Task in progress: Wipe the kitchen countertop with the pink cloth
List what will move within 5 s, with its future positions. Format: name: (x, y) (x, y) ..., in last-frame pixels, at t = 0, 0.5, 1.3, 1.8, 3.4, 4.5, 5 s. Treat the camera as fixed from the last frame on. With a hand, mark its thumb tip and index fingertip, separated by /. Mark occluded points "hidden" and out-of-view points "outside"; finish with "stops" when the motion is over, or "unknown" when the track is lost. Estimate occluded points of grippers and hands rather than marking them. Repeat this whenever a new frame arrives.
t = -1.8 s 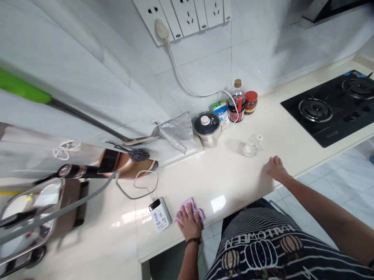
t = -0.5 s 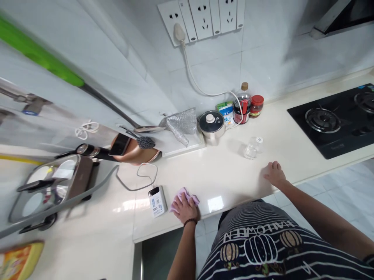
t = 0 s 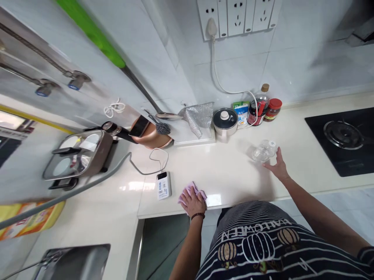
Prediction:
pink cloth: (192, 195) (192, 195) (215, 193) (212, 179) (193, 166) (245, 158) (244, 178)
clear plastic bottle: (264, 152) (236, 175) (265, 157) (270, 157) stops
left hand: (197, 193)/(190, 188) (198, 193)/(191, 188) (221, 196)/(220, 186) (217, 182)/(216, 173) (199, 164)/(194, 160) (252, 164)/(252, 154) (250, 185)/(253, 174)
right hand: (262, 162)/(278, 148) (239, 181)/(229, 169) (259, 164)/(268, 150) (271, 173)/(283, 161) (275, 185)/(280, 173) stops

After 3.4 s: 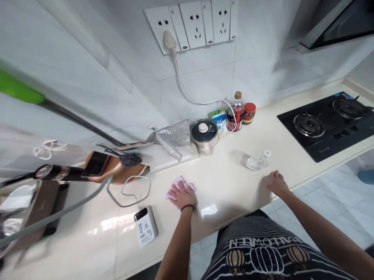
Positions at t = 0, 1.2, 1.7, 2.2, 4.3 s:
pink cloth: (181, 189) (234, 166) (238, 187) (176, 192) (184, 226)
left hand: (187, 186)/(180, 182) (242, 170)/(240, 160) (244, 192)/(245, 180) (182, 188)/(175, 183) (191, 223)/(181, 217)

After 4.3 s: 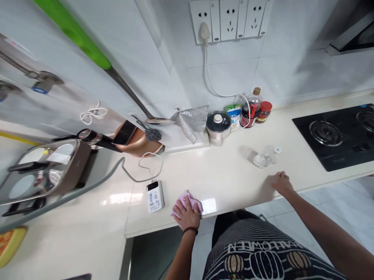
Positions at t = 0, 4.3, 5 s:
pink cloth: (187, 205) (236, 183) (236, 162)
left hand: (194, 203)/(185, 196) (243, 188)/(242, 176) (245, 167)/(242, 156)

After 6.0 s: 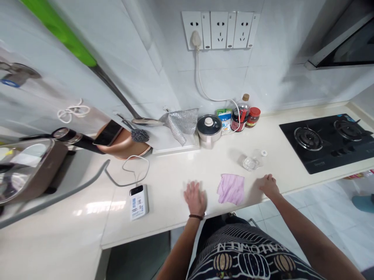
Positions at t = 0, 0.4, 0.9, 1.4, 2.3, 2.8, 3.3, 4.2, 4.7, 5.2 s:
pink cloth: (231, 189) (231, 189) (230, 189) (231, 180) (234, 175) (236, 193) (233, 167) (226, 181) (229, 168) (229, 194)
left hand: (201, 193)/(198, 181) (188, 200)/(188, 190) (189, 201)/(188, 190) (190, 201)/(189, 189) stops
right hand: (257, 186)/(260, 177) (258, 188)/(259, 181) (230, 188)/(229, 185) (234, 176)/(235, 174) (234, 174)/(234, 174) (236, 193)/(236, 193) (232, 165)/(234, 165) (227, 181)/(227, 180) (229, 166)/(231, 165) (231, 194)/(230, 194)

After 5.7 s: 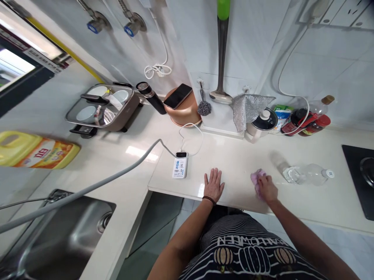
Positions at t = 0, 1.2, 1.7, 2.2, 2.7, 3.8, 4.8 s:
pink cloth: (258, 180) (266, 167) (228, 192) (267, 171) (227, 187) (227, 167) (208, 176)
left hand: (222, 183)/(221, 171) (221, 182)/(221, 172) (220, 182)/(220, 172) (204, 183)/(205, 174) (205, 183)/(205, 174) (204, 184)/(203, 174) (203, 185)/(199, 174)
right hand: (260, 181)/(258, 180) (266, 167)/(266, 166) (230, 193)/(229, 194) (269, 169)/(268, 169) (228, 190)/(227, 191) (227, 168)/(227, 168) (205, 175)/(207, 175)

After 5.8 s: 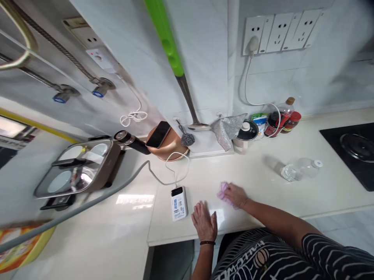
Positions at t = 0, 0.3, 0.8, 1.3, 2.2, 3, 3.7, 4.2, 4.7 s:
pink cloth: (226, 193) (264, 179) (288, 197) (270, 197) (271, 199) (307, 195) (306, 193) (307, 190) (278, 167)
clear plastic bottle: (300, 169) (300, 169) (300, 169) (300, 169) (300, 169) (289, 172) (264, 176) (229, 159) (226, 162)
left hand: (211, 213)/(202, 203) (211, 212)/(202, 201) (211, 209)/(201, 198) (212, 209)/(203, 198) (264, 193)/(254, 178) (294, 181)/(283, 163) (264, 185)/(260, 168) (238, 165)/(224, 156) (219, 191)/(211, 184)
right hand: (226, 194)/(227, 194) (262, 180)/(262, 179) (289, 197)/(286, 196) (272, 197)/(269, 195) (272, 198)/(269, 195) (308, 190)/(306, 192) (307, 187)/(306, 189) (306, 187)/(306, 183) (269, 172)/(267, 166)

